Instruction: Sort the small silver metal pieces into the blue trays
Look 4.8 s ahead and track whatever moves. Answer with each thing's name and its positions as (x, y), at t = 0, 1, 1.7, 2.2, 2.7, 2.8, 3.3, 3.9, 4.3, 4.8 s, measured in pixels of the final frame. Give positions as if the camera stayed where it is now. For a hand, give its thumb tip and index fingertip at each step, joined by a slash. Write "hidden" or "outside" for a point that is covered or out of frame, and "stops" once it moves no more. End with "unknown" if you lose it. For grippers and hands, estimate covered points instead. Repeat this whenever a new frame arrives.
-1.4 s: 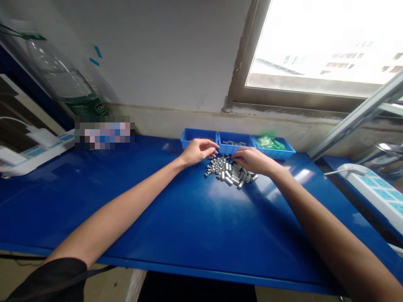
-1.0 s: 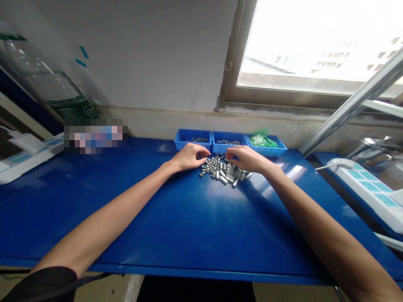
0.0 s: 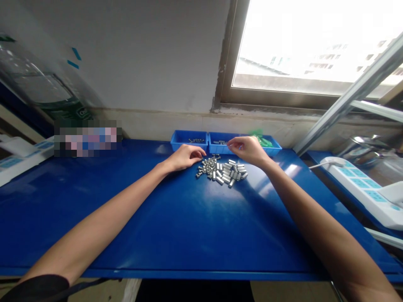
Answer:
short silver metal piece: (204, 158) (198, 141) hidden hidden hidden hidden hidden hidden hidden hidden
small silver metal cylinder: hidden hidden (231, 158) (232, 141) hidden hidden hidden hidden hidden hidden
left hand: (202, 160)/(206, 156) (200, 141)/(197, 138) (208, 153)/(212, 150) (211, 159)/(214, 160) (207, 156)/(211, 155) (206, 156)/(211, 153) (205, 157)/(212, 153) (209, 160)/(212, 159) (214, 171)/(217, 164) (202, 158)/(209, 156)
right hand: (231, 148)/(227, 148) (240, 163)/(231, 161) (231, 161)/(231, 162) (231, 141)/(233, 140) (229, 156)/(222, 156) (226, 158)/(218, 156) (220, 160)/(211, 156) (229, 158)/(223, 159) (228, 167)/(226, 158) (220, 161)/(216, 158)

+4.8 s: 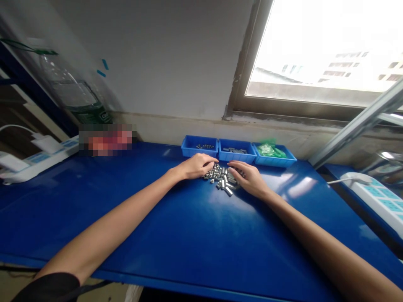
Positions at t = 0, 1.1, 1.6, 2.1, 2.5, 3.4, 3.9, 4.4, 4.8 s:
small silver metal cylinder: hidden hidden hidden hidden hidden (245, 166) (244, 152) hidden hidden
short silver metal piece: hidden hidden hidden hidden hidden hidden hidden (210, 166) (211, 152)
left hand: (213, 165)/(220, 163) (207, 141)/(204, 142) (207, 168)/(210, 166) (205, 169)/(207, 169) (209, 162)/(211, 164) (209, 168)/(216, 168) (206, 166)/(215, 166) (208, 169)/(211, 169) (214, 155)/(213, 151)
right hand: (231, 169)/(227, 165) (247, 171)/(243, 169) (247, 167)/(245, 164) (249, 163)/(249, 150) (243, 167)/(240, 167) (244, 167)/(244, 165) (247, 161)/(247, 152) (244, 163)/(243, 162) (241, 167)/(239, 164)

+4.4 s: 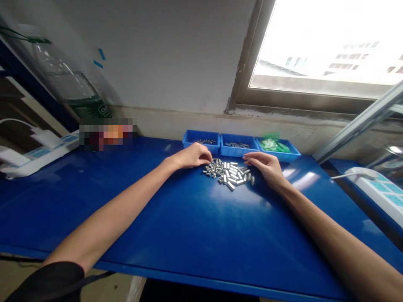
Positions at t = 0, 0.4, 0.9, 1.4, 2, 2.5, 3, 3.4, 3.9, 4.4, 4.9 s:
short silver metal piece: (212, 160) (213, 147) hidden hidden hidden hidden hidden hidden hidden hidden hidden
small silver metal cylinder: hidden hidden hidden hidden (246, 168) (244, 157) hidden hidden hidden hidden hidden
left hand: (210, 163)/(213, 163) (216, 149)/(215, 145) (219, 152)/(219, 151) (212, 161)/(217, 160) (213, 161)/(217, 160) (211, 157)/(220, 156) (212, 162)/(217, 161) (212, 161)/(213, 162) (217, 157)/(216, 156) (215, 159)/(213, 158) (210, 162)/(211, 161)
right hand: (247, 158)/(245, 156) (244, 161)/(242, 159) (241, 163)/(241, 162) (243, 158)/(245, 164) (244, 168)/(245, 166) (244, 159)/(244, 156) (249, 157)/(251, 141) (246, 159)/(244, 153) (246, 160)/(243, 158) (243, 165)/(242, 164) (243, 167)/(241, 165)

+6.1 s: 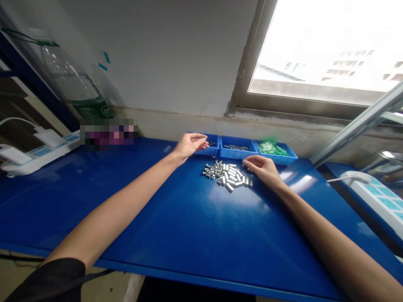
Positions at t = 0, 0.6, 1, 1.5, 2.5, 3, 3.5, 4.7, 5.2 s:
small silver metal cylinder: (244, 165) (243, 156) (244, 147) hidden hidden hidden hidden hidden hidden
short silver metal piece: hidden hidden hidden (214, 162) (215, 148) hidden hidden hidden hidden
left hand: (206, 141)/(208, 139) (209, 159)/(220, 160) (210, 162)/(217, 162) (212, 163)/(217, 163) (216, 147)/(216, 146) (212, 162)/(221, 163) (211, 164)/(215, 165) (213, 161)/(212, 160) (210, 140)/(209, 136)
right hand: (243, 162)/(244, 162) (247, 161)/(244, 157) (247, 162)/(246, 146) (244, 164)/(240, 157) (238, 164)/(235, 167) (242, 164)/(241, 162) (246, 162)/(247, 146) (238, 168)/(237, 165) (242, 165)/(242, 163)

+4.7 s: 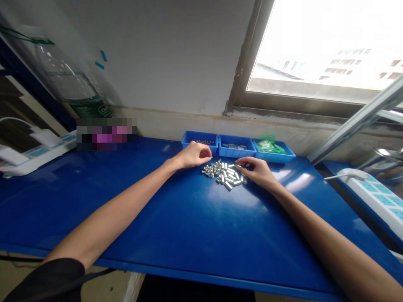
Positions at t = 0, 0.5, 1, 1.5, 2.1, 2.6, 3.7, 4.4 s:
short silver metal piece: hidden hidden hidden hidden hidden hidden (212, 159) (209, 138)
left hand: (211, 160)/(211, 159) (209, 139)/(208, 135) (211, 164)/(223, 162) (212, 161)/(211, 161) (209, 140)/(207, 137) (218, 154)/(219, 154) (213, 159)/(216, 159) (211, 142)/(208, 134)
right hand: (236, 167)/(236, 164) (241, 164)/(240, 161) (246, 160)/(246, 146) (243, 161)/(241, 155) (234, 169)/(228, 169) (234, 167)/(231, 169) (246, 159)/(247, 143) (242, 162)/(240, 162)

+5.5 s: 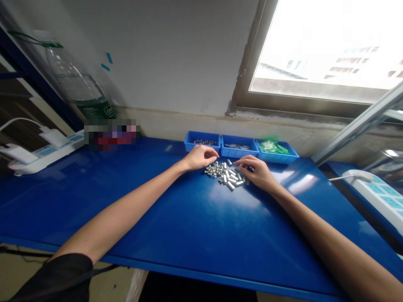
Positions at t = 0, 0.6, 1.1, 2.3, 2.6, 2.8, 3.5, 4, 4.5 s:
small silver metal cylinder: (236, 167) (245, 148) hidden hidden hidden hidden hidden hidden hidden
small silver metal cylinder: hidden hidden hidden (235, 164) (240, 155) hidden hidden hidden hidden
left hand: (218, 158)/(219, 158) (224, 169)/(229, 166) (217, 162)/(220, 162) (217, 154)/(219, 153) (220, 161)/(220, 160) (220, 164)/(222, 163) (220, 166)/(223, 166) (217, 163)/(220, 162) (218, 158)/(218, 159)
right hand: (237, 168)/(234, 165) (248, 159)/(248, 146) (248, 161)/(246, 151) (237, 167)/(233, 166) (243, 162)/(241, 155) (244, 162)/(246, 145) (233, 169)/(226, 167) (236, 164)/(232, 164) (239, 162)/(239, 160)

